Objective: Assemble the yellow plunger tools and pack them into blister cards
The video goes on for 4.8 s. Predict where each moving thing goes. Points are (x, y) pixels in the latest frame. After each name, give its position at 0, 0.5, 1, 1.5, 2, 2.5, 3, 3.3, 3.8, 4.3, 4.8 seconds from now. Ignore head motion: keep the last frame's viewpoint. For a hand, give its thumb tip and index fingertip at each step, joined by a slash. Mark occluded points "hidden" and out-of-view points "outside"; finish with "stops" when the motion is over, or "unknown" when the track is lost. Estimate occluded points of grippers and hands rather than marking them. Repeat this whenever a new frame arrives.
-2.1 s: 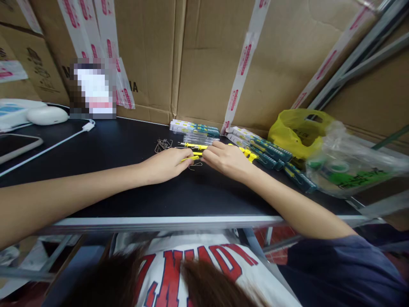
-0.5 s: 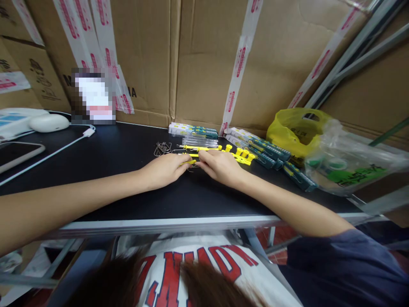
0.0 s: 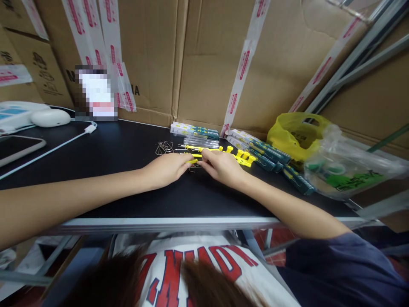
yellow plunger rod with flanged cap: (190, 162) (191, 163) (191, 161) (190, 162) (190, 162) (176, 129) (182, 136) (191, 154) (189, 163) (189, 164) (189, 166)
small metal wire hook: (194, 168) (195, 168) (195, 167) (194, 168) (195, 167) (190, 169) (191, 139) (198, 159) (196, 165) hidden hidden
left hand: (191, 164)/(193, 166) (192, 165)/(190, 169) (193, 164)/(194, 167) (193, 164)/(191, 169) (191, 164)/(191, 167) (183, 127)/(181, 135) (188, 137)/(181, 146) (192, 157)/(186, 165) (192, 165)/(188, 171) (191, 166)/(187, 173) (191, 169)/(186, 175)
right hand: (198, 162)/(204, 162) (202, 163)/(206, 163) (201, 163)/(204, 164) (201, 163)/(204, 165) (200, 162)/(205, 163) (195, 165)/(194, 167) (179, 146)/(180, 150) (203, 159)/(202, 163) (198, 165)/(203, 167) (196, 167)/(204, 169) (195, 169)/(203, 170)

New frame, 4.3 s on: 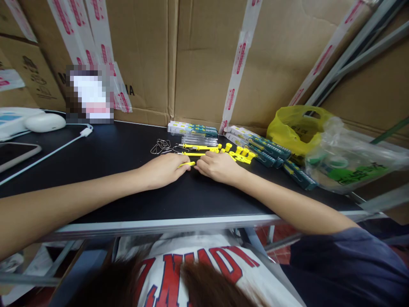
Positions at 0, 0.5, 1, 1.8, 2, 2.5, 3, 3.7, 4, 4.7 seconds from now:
left hand: (189, 166)/(186, 173) (189, 169)/(185, 175) (188, 166)/(187, 171) (190, 164)/(187, 170) (190, 166)/(189, 171) (189, 165)/(190, 169) (190, 162)/(191, 157) (191, 160)/(189, 161) (193, 161)/(191, 161) (195, 167)/(196, 166)
right hand: (194, 167)/(203, 168) (194, 169)/(202, 169) (194, 167)/(203, 169) (195, 165)/(202, 166) (196, 166)/(202, 166) (196, 164)/(202, 163) (198, 161)/(201, 163) (197, 159)/(204, 165) (197, 158)/(205, 165) (199, 166)/(205, 167)

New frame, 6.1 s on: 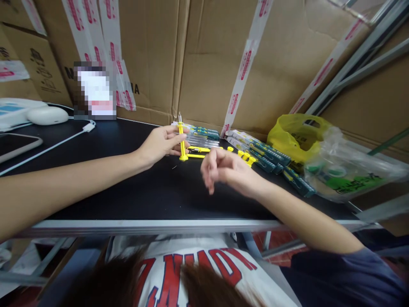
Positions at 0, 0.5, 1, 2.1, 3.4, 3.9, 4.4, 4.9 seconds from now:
yellow plunger rod with flanged cap: (182, 141) (185, 147) (180, 148) (187, 153) stops
short yellow plastic stick: hidden hidden hidden hidden hidden (237, 150) (209, 157) (206, 157)
left hand: (188, 135)/(189, 132) (192, 148)/(191, 140) (187, 147)/(193, 143) (196, 157)/(194, 157) (195, 158)/(191, 157) (194, 155)/(193, 157) (196, 156)/(194, 158) (196, 157)/(192, 161)

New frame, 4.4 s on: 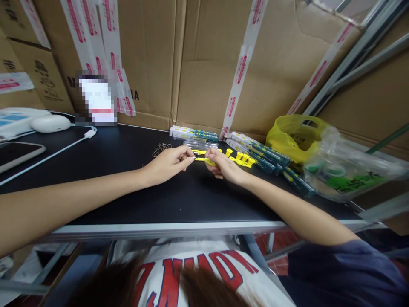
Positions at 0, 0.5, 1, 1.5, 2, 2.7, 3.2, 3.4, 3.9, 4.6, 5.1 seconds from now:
short yellow plastic stick: (208, 160) (205, 160) (203, 160) (195, 164) (204, 161) (202, 165) stops
right hand: (207, 157)/(209, 160) (203, 156)/(207, 162) (202, 156)/(206, 162) (196, 163)/(201, 167) (201, 158)/(206, 162) (199, 160)/(202, 166) (198, 162)/(201, 169) (198, 163)/(201, 169) (198, 165)/(203, 171) (201, 165)/(205, 168) (200, 168)/(203, 169)

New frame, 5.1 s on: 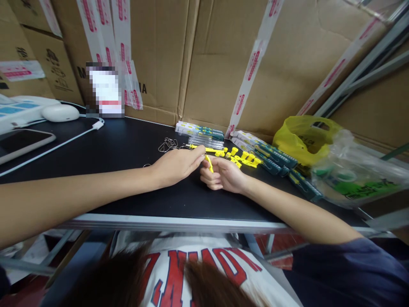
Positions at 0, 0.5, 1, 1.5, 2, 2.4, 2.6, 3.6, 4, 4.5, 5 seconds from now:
short yellow plastic stick: (209, 164) (208, 164) (206, 160) (205, 163) (209, 160) (204, 146) stops
clear plastic tube: hidden hidden hidden hidden hidden hidden hidden hidden hidden (205, 139) (229, 118)
left hand: (202, 158)/(198, 161) (202, 158)/(199, 162) (203, 157)/(196, 166) (203, 159)/(195, 171) (206, 160)/(204, 171) (196, 150)/(198, 155) (196, 151)/(198, 157) (199, 153)/(199, 158) stops
right hand: (207, 165)/(211, 167) (205, 165)/(209, 166) (206, 159)/(208, 167) (205, 165)/(209, 169) (213, 158)/(208, 160) (221, 150)/(219, 150) (221, 152)/(219, 153) (214, 148)/(208, 144) (215, 148)/(207, 143) (213, 148)/(207, 142) (224, 130)/(227, 121)

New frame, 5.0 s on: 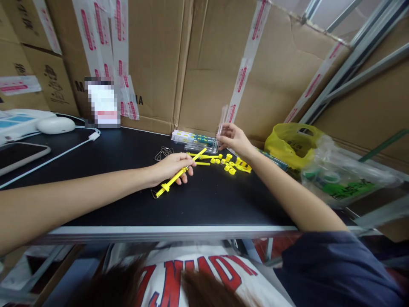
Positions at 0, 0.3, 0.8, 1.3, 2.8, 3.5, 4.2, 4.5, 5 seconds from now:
yellow plunger rod with flanged cap: (172, 181) (171, 183) (170, 183) (170, 183) (185, 176) (205, 155) stops
small metal wire hook: (154, 194) (152, 195) (152, 195) (152, 193) (168, 187) (189, 176) hidden hidden hidden
short yellow plastic stick: (199, 154) (202, 157) (203, 158) (203, 157) (217, 148) (236, 132) (237, 132) (237, 131) (246, 129)
clear plastic tube: (220, 127) (229, 134) (226, 137) (218, 144) (218, 147) (240, 129) (240, 127) (238, 129) (230, 140)
left hand: (196, 162)/(194, 166) (197, 164)/(196, 169) (195, 165)/(196, 170) (197, 160)/(195, 166) (202, 171)/(189, 171) (200, 158)/(195, 164) (200, 169)/(198, 172) (198, 167)/(198, 172) (198, 160)/(193, 169)
right hand: (216, 139)/(219, 130) (224, 139)/(230, 136) (221, 142)/(226, 139) (212, 149)/(215, 145) (208, 157)/(205, 152) (225, 138)/(226, 135) (225, 136)/(227, 134) (222, 140)/(222, 137) (220, 141)/(215, 145)

